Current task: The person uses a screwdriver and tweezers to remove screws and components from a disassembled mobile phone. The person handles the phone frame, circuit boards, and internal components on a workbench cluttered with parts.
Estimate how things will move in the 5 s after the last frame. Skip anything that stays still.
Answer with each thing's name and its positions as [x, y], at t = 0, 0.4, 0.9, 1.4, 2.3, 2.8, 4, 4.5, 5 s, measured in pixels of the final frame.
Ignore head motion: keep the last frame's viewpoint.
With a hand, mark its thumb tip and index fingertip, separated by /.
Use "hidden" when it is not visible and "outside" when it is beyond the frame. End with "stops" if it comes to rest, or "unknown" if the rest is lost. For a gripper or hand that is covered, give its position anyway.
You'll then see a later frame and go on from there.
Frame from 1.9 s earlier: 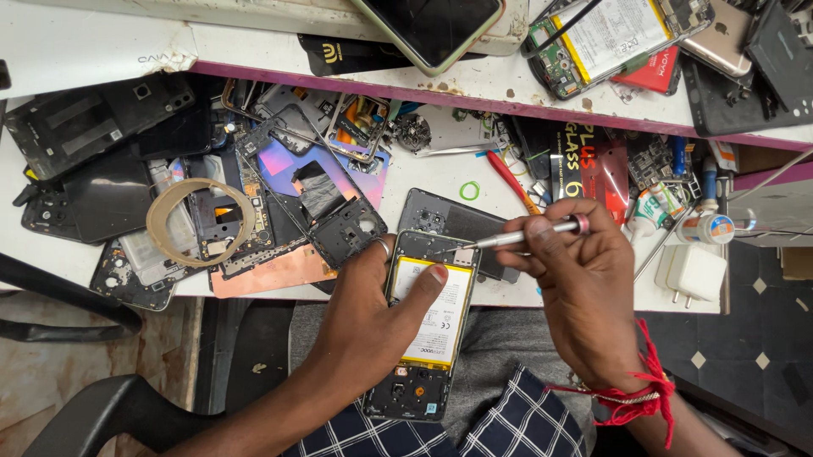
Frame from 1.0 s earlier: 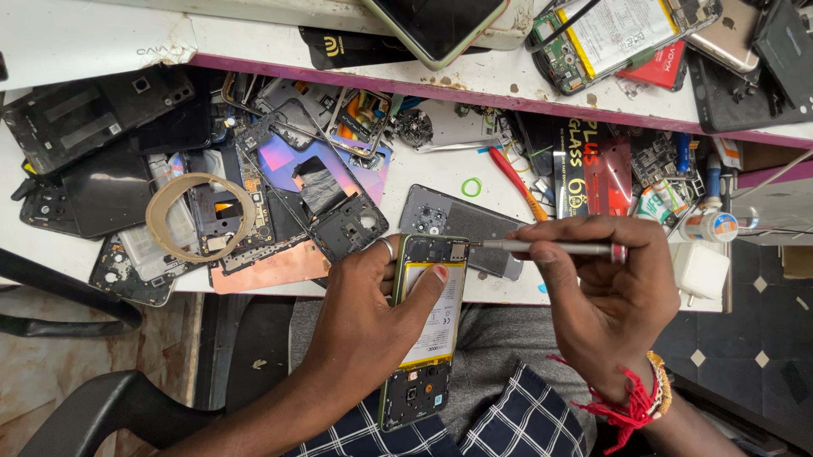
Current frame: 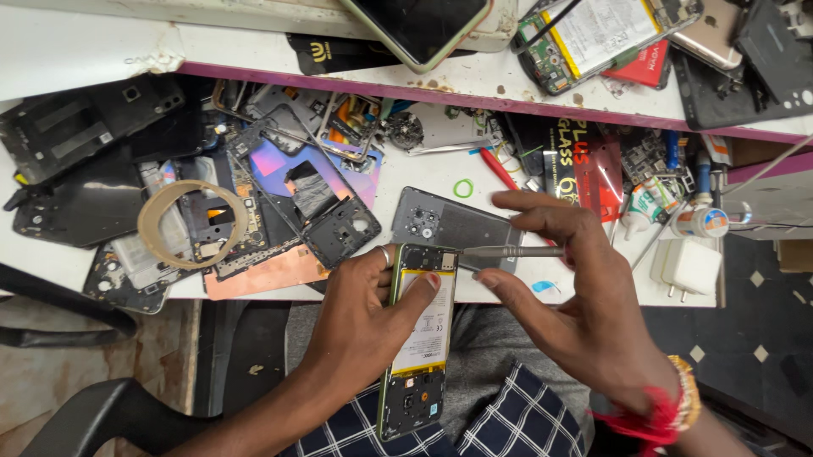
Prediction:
opened phone with exposed white and yellow battery: [420, 339] [418, 340] [426, 354] [423, 348] [434, 334] [433, 335] [420, 311] stops
silver precision screwdriver with red cap: [523, 251] [526, 259] [521, 264] [555, 262] [576, 186] [615, 174] [624, 185] [634, 185] [618, 179]
left hand: [434, 283]/[437, 279] [434, 280]/[436, 277] [446, 300]/[452, 294] [447, 298]/[451, 289] [443, 276]/[453, 272] [446, 279]/[453, 272] [420, 249]/[426, 243] stops
right hand: [498, 273]/[529, 236] [490, 269]/[515, 232] [485, 289]/[502, 241] [508, 254]/[544, 247] [592, 173]/[575, 173] [659, 140]/[620, 221] [682, 143]/[641, 227] [603, 169]/[628, 227] [666, 148]/[634, 225]

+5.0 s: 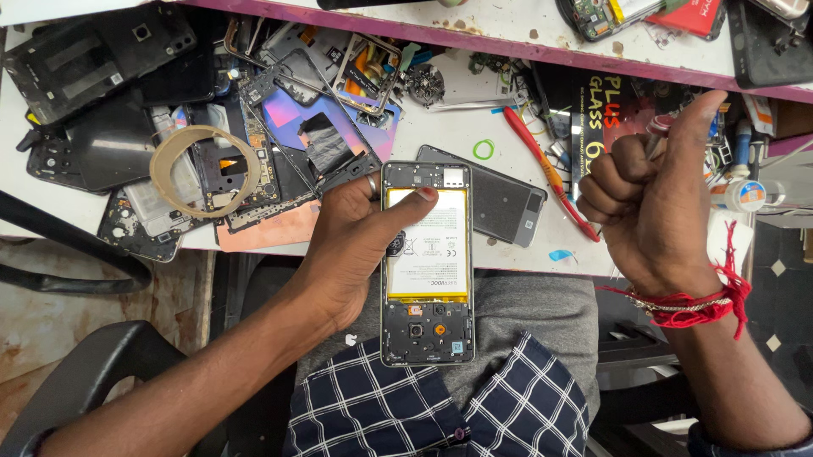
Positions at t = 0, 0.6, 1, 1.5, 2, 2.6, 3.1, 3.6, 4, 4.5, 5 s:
opened phone with exposed white and yellow battery: [427, 263] [426, 272] [423, 274] [421, 267] [487, 225] [526, 142] [421, 193] [451, 215] [469, 198] [459, 172] [406, 163]
silver precision screwdriver with red cap: [657, 137] [672, 143] [667, 139] [661, 134] [559, 216] [604, 206] [504, 308] [626, 116] [622, 141] [550, 140] hidden
gray phone back cover: [490, 199] [490, 199] [490, 199] [490, 199] [490, 199] [490, 199] [490, 199] [490, 199] [490, 199] [490, 199] [480, 184]
left hand: [430, 198]/[436, 197] [431, 202]/[437, 200] [430, 202]/[436, 200] [429, 202]/[435, 198] [446, 255]/[471, 210] [427, 198]/[423, 149] [371, 165]/[478, 210] [461, 235]/[511, 211] [447, 212]/[491, 197] [401, 180]/[456, 191] [355, 155]/[409, 180]
right hand: [719, 99]/[670, 190] [632, 125]/[644, 179] [647, 115]/[649, 189] [636, 118]/[648, 188] [528, 213]/[523, 281] [528, 225]/[535, 223] [468, 275]/[469, 256] [622, 118]/[604, 114] [622, 117]/[608, 128] [556, 157]/[563, 135] [487, 218]/[514, 169]

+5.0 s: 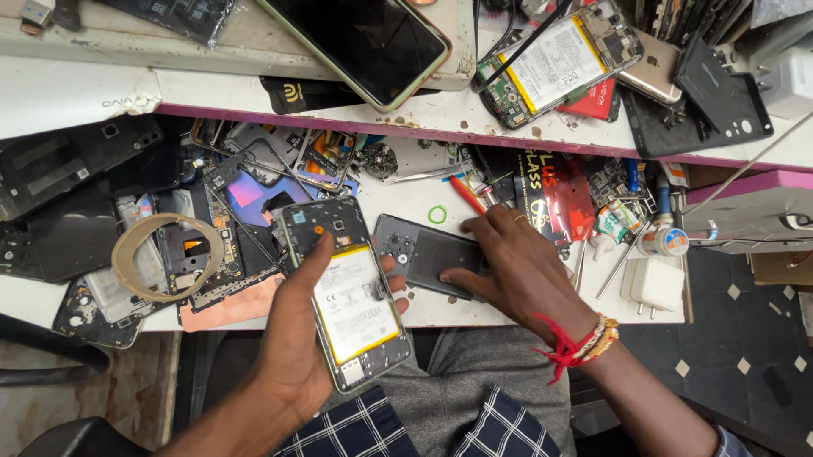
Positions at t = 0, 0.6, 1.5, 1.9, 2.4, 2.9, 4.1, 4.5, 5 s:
opened phone with exposed white and yellow battery: [344, 294] [341, 290] [461, 266] [487, 301] stops
gray phone back cover: [432, 258] [492, 206] [561, 231] [545, 243] [482, 276] [496, 261] [477, 252] [464, 261] [449, 266]
metal tweezers: [579, 267] [579, 267] [579, 267] [579, 267] [579, 267] [585, 282] [534, 266] [518, 264] [514, 250]
left hand: [320, 236]/[373, 250] [329, 238]/[363, 248] [426, 247]/[426, 230] [414, 243]/[407, 235] [425, 259]/[423, 245] [461, 278]/[453, 254] [431, 249]/[453, 236] [446, 255]/[432, 223] [448, 252]/[444, 228]
right hand: [449, 276]/[468, 230] [528, 209]/[529, 205] [528, 208]/[513, 190] [511, 224]/[497, 212] [607, 243]/[614, 243] [589, 260]/[597, 274] [559, 279]/[574, 267] [542, 283]/[556, 249] [542, 287]/[533, 238]

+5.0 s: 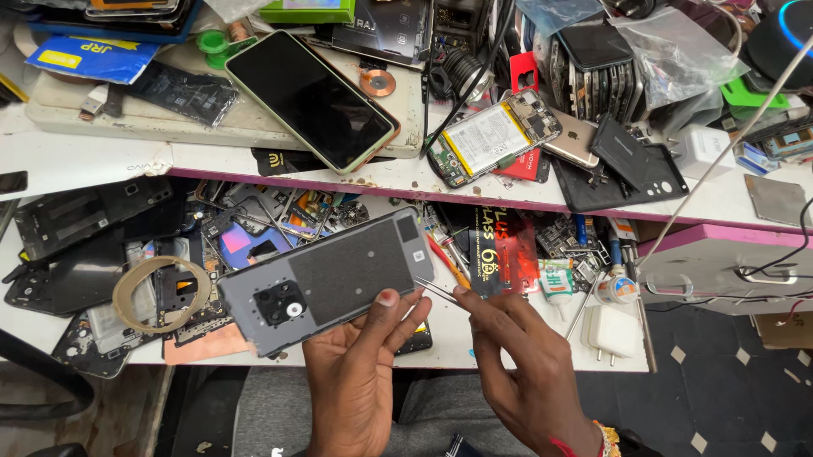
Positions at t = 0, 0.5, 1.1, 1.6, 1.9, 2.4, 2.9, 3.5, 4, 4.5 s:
gray phone back cover: [327, 282] [321, 293] [322, 301] [332, 305] [340, 304] [331, 305] [334, 308] [337, 311] [344, 311] [349, 309]
metal tweezers: [447, 296] [440, 302] [433, 304] [440, 309] [436, 319] [438, 309] [438, 310] [441, 310] [449, 315] [456, 316]
left hand: [389, 297]/[392, 278] [383, 299]/[393, 282] [382, 300]/[397, 279] [380, 308]/[411, 294] [384, 306]/[406, 285] [379, 307]/[399, 287] [384, 308]/[400, 285] [385, 309]/[400, 283] [396, 311]/[408, 284] [403, 313]/[422, 297]
right hand: [476, 330]/[460, 284] [461, 328]/[456, 292] [452, 330]/[448, 297] [454, 329]/[455, 304] [452, 335]/[449, 324] [451, 331]/[449, 299] [454, 331]/[449, 306] [457, 330]/[454, 310] [463, 329]/[459, 319] [469, 330]/[460, 305]

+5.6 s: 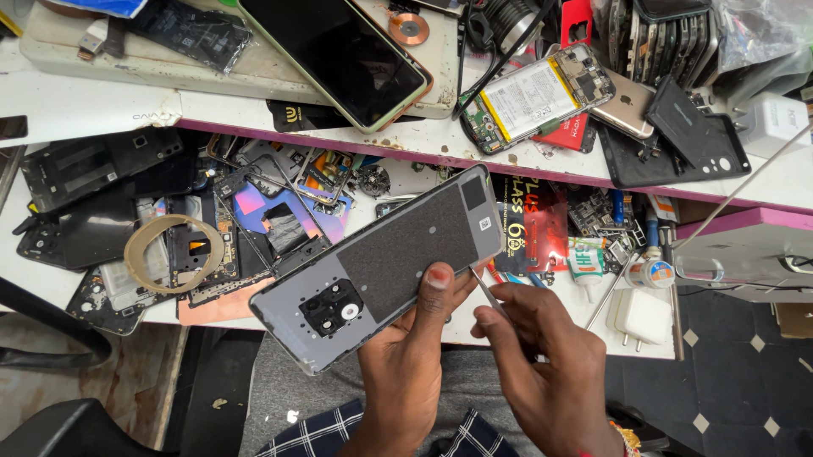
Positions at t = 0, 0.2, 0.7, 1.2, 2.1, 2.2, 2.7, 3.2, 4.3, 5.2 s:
left hand: [436, 277]/[453, 259] [423, 279]/[457, 261] [426, 274]/[485, 276] [437, 282]/[485, 280] [435, 279]/[474, 266] [434, 279]/[482, 272] [432, 278]/[477, 267] [438, 278]/[465, 257] [434, 279]/[479, 266] [432, 280]/[478, 284]
right hand: [484, 316]/[497, 289] [504, 302]/[497, 282] [512, 301]/[503, 279] [515, 301]/[508, 283] [514, 300]/[511, 282] [493, 312]/[520, 287] [492, 314]/[514, 289] [495, 314]/[505, 293] [498, 304]/[498, 280] [500, 306]/[498, 289]

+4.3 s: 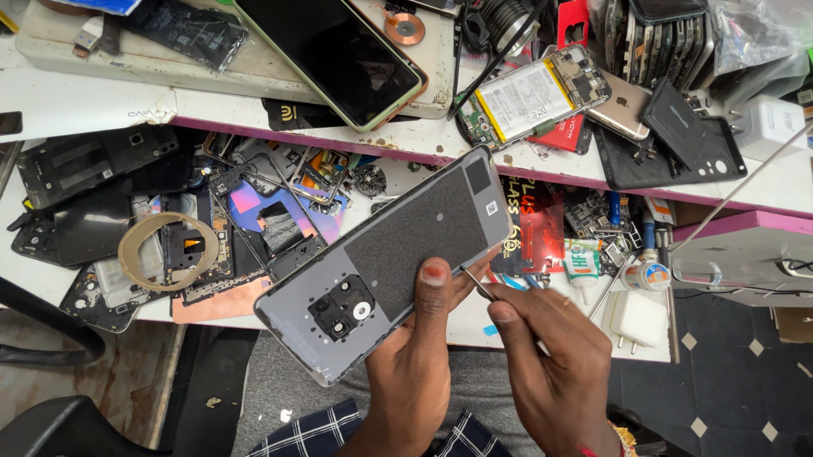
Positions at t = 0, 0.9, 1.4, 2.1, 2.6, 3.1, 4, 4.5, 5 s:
gray phone back cover: [384, 264] [385, 263] [388, 262] [390, 260] [414, 233] [421, 238] [425, 242] [427, 239] [432, 240]
left hand: [433, 278]/[478, 267] [431, 280]/[477, 284] [433, 279]/[453, 254] [437, 273]/[479, 288] [422, 262]/[439, 238] [433, 266]/[441, 236] [439, 273]/[449, 242] [442, 272]/[449, 236] [447, 272]/[456, 239]
right hand: [496, 304]/[496, 280] [498, 306]/[496, 289] [500, 308]/[491, 300] [486, 318]/[487, 304] [506, 301]/[503, 301] [519, 299]/[512, 282] [515, 298]/[514, 286] [512, 299]/[510, 276] [513, 303]/[513, 287]

